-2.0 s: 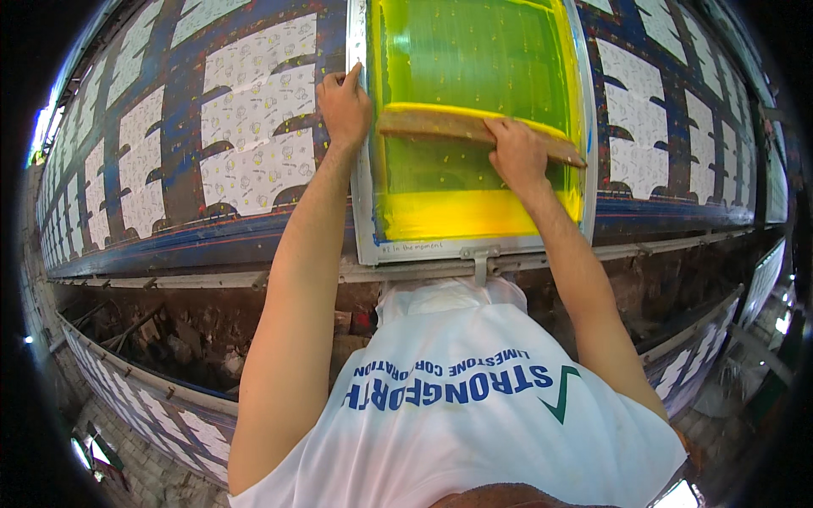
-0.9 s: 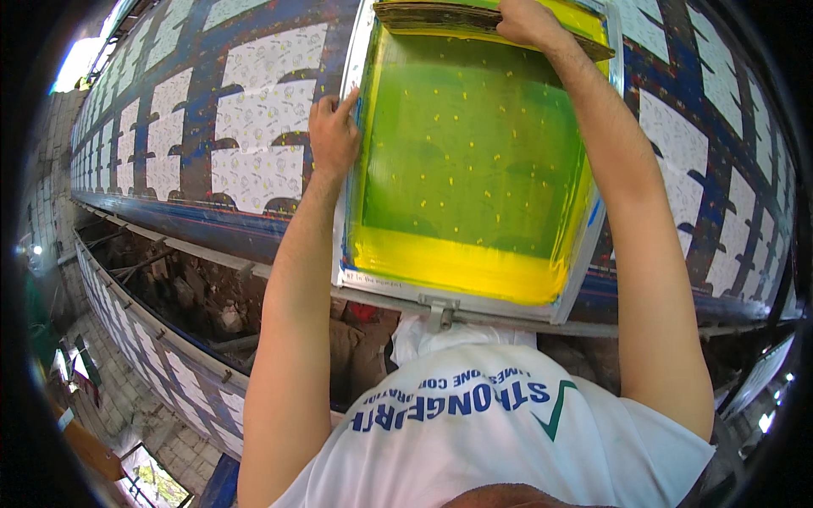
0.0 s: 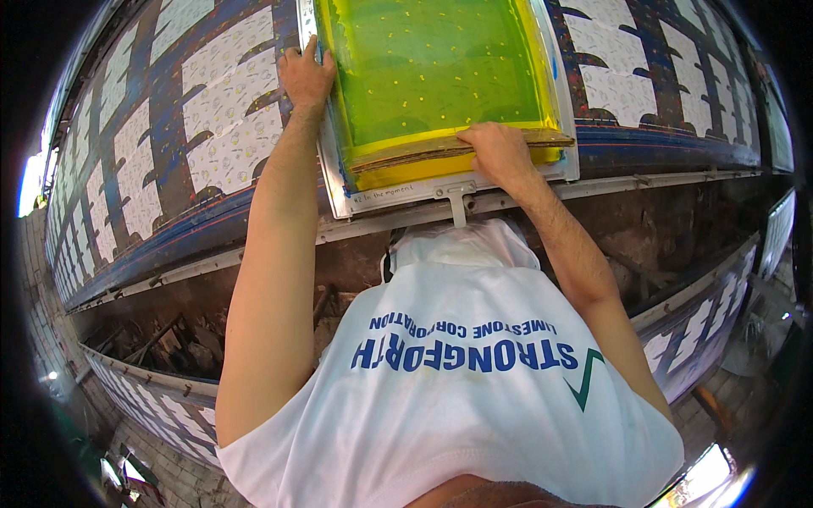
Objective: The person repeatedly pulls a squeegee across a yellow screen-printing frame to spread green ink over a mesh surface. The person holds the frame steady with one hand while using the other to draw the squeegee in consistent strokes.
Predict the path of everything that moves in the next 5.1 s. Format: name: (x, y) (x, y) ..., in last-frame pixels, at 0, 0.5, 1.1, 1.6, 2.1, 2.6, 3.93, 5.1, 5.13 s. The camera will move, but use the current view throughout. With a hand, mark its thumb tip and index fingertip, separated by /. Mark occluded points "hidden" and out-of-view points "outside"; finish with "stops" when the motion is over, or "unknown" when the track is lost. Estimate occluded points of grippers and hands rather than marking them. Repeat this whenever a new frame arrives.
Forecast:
metal screen-printing frame with green and yellow mesh: (434, 61) (429, 64) (437, 56) (438, 51) (493, 35) (591, 59) (592, 67) (592, 58) (592, 59)
wooden squeegee: (462, 145) (463, 181) (468, 185) (468, 185) (468, 185) (468, 185) (615, 169) outside outside
left hand: (327, 53)/(315, 37) (317, 55)/(308, 41) (306, 61)/(300, 45) (308, 63)/(299, 49) (348, 30)/(339, 14) (496, 25)/(487, 10) (520, 27)/(515, 16) (512, 41)/(516, 24) (511, 41)/(516, 22)
right hand: (479, 154)/(466, 143) (480, 194)/(465, 165) (554, 117)/(565, 102) (550, 116)/(559, 97) (598, 102)/(606, 85) (655, 118)/(658, 104) (643, 178)/(634, 160) (589, 5)/outside outside

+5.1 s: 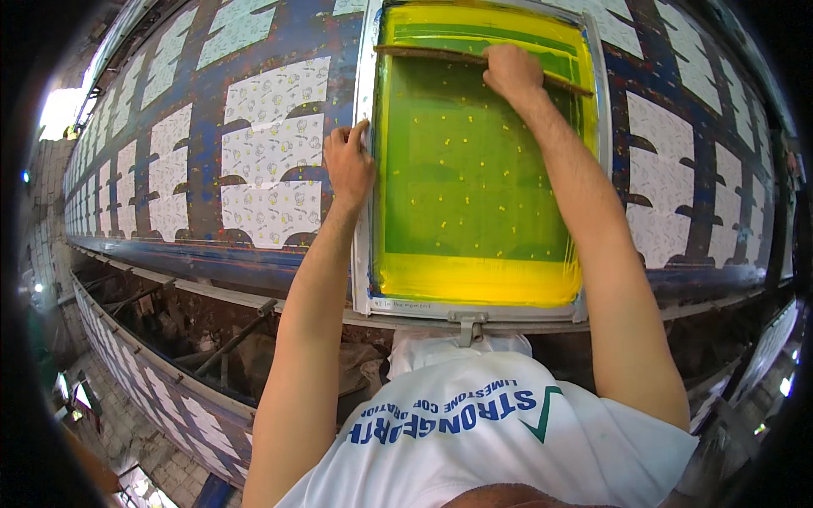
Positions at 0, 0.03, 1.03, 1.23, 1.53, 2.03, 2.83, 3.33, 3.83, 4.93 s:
metal screen-printing frame with green and yellow mesh: (480, 155) (481, 155) (480, 156) (485, 160) (484, 164) (478, 163) (489, 163) (489, 158) (539, 151) (647, 179)
wooden squeegee: (485, 61) (486, 54) (490, 142) (491, 226) (485, 266) (482, 283) (477, 296) stops
left hand: (359, 144)/(367, 121) (358, 143)/(366, 120) (358, 137)/(368, 112) (365, 131)/(372, 110) (379, 124)/(375, 106) (375, 124)/(370, 105) (357, 127)/(354, 107) (363, 130)/(345, 112) (390, 108)/(377, 92) (572, 145)/(561, 126)
right hand: (496, 76)/(491, 66) (494, 63)/(493, 55) (507, 151)/(503, 143) (504, 240)/(499, 227) (501, 284)/(490, 260) (499, 306)/(488, 280) (581, 257)/(595, 238) (575, 247)/(597, 230) (614, 247)/(630, 229) (678, 255)/(688, 240)

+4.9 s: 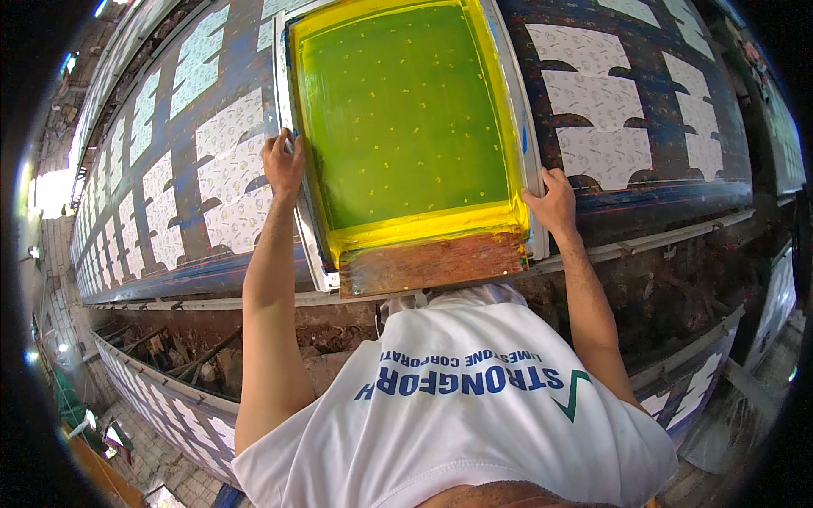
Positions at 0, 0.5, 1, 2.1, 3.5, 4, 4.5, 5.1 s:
metal screen-printing frame with green and yellow mesh: (401, 122) (407, 127) (410, 141) (400, 129) (407, 135) stops
wooden squeegee: (434, 263) (434, 263) (438, 256) (402, 71) (438, 204) (444, 223) (435, 262) (598, 235)
left hand: (299, 138)/(286, 129) (306, 139)/(294, 132) (311, 132)/(297, 126) (304, 138)/(301, 130) (309, 130)/(301, 126) (310, 127)/(301, 124) (301, 132)/(292, 129) (299, 136)/(285, 134)
right hand: (526, 191)/(544, 167) (526, 190)/(546, 166) (456, 272)/(431, 255) (402, 78)/(394, 66) (441, 211)/(423, 198) (448, 238)/(429, 222) (446, 279)/(427, 255) (532, 207)/(541, 185)

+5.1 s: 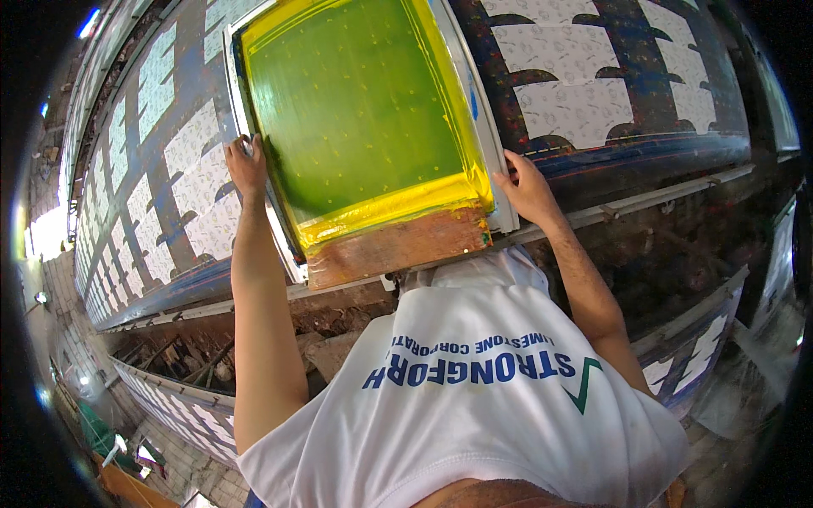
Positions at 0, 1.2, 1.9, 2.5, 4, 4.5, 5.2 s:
metal screen-printing frame with green and yellow mesh: (356, 117) (437, 57) (541, 57) (545, 70) (544, 68) (537, 66) (543, 73)
wooden squeegee: (399, 248) (399, 248) (399, 248) (399, 248) (530, 19) outside (560, 89)
left hand: (256, 137)/(243, 138) (297, 81)/(280, 76) (436, 63)/(413, 54) (444, 62)/(426, 55) (440, 74)/(433, 48) (431, 77)/(429, 51) (434, 74)/(433, 44)
right hand: (497, 175)/(507, 149) (576, 152)/(589, 122) (643, 150)/(649, 125) (643, 151)/(650, 127) (541, 26)/(530, 15) outside (574, 95)/(566, 87)

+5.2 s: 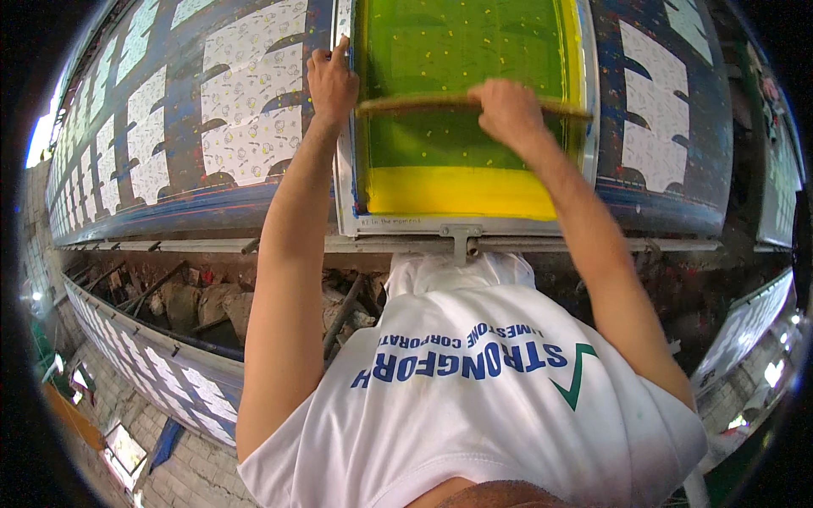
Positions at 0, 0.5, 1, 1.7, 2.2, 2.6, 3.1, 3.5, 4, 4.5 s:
metal screen-printing frame with green and yellow mesh: (465, 81) (464, 84) (466, 84) (470, 70) (473, 68) (497, 63) (617, 91) (637, 111) (639, 117) (621, 124)
wooden squeegee: (475, 102) (476, 176) (471, 212) (462, 222) (462, 222) (462, 222) (462, 222) (462, 222) (462, 222) (601, 224)
left hand: (342, 69)/(346, 39) (356, 51)/(351, 34) (349, 51)/(345, 34) (333, 58)/(330, 43) (340, 61)/(332, 44) (334, 48)/(328, 30) (504, 39)/(499, 18) (560, 68)/(555, 47) (561, 71)/(556, 51) (567, 71)/(560, 51)
right hand: (486, 111)/(480, 101) (493, 193)/(478, 172) (489, 229)/(471, 201) (573, 185)/(586, 163) (570, 190)/(583, 165) (588, 194)/(602, 167) (661, 195)/(669, 177) (672, 204)/(680, 186) (676, 204)/(685, 187) (649, 244)/(646, 226)

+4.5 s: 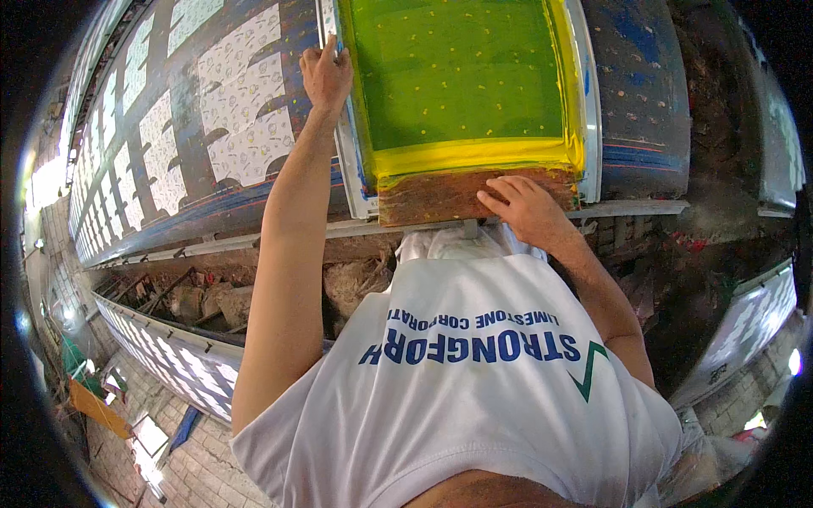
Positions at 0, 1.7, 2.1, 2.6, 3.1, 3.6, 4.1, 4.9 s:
metal screen-printing frame with green and yellow mesh: (457, 71) (456, 57) (455, 57) (450, 62) (456, 72) (456, 74) (452, 52) (457, 50)
wooden squeegee: (478, 197) outside outside (477, 18) (485, 164) (487, 177) (472, 201) (480, 204)
left hand: (345, 51)/(333, 36) (330, 74)/(332, 44) (328, 75)/(331, 43) (331, 68)/(332, 40) (340, 57)/(337, 36) (343, 52)/(334, 36) (335, 58)/(323, 44) (345, 73)/(317, 72)
right hand: (505, 216)/(484, 191) outside outside (477, 24)/(487, 22) (492, 174)/(484, 154) (497, 192)/(490, 172) (493, 222)/(477, 192) (574, 139)/(596, 122)

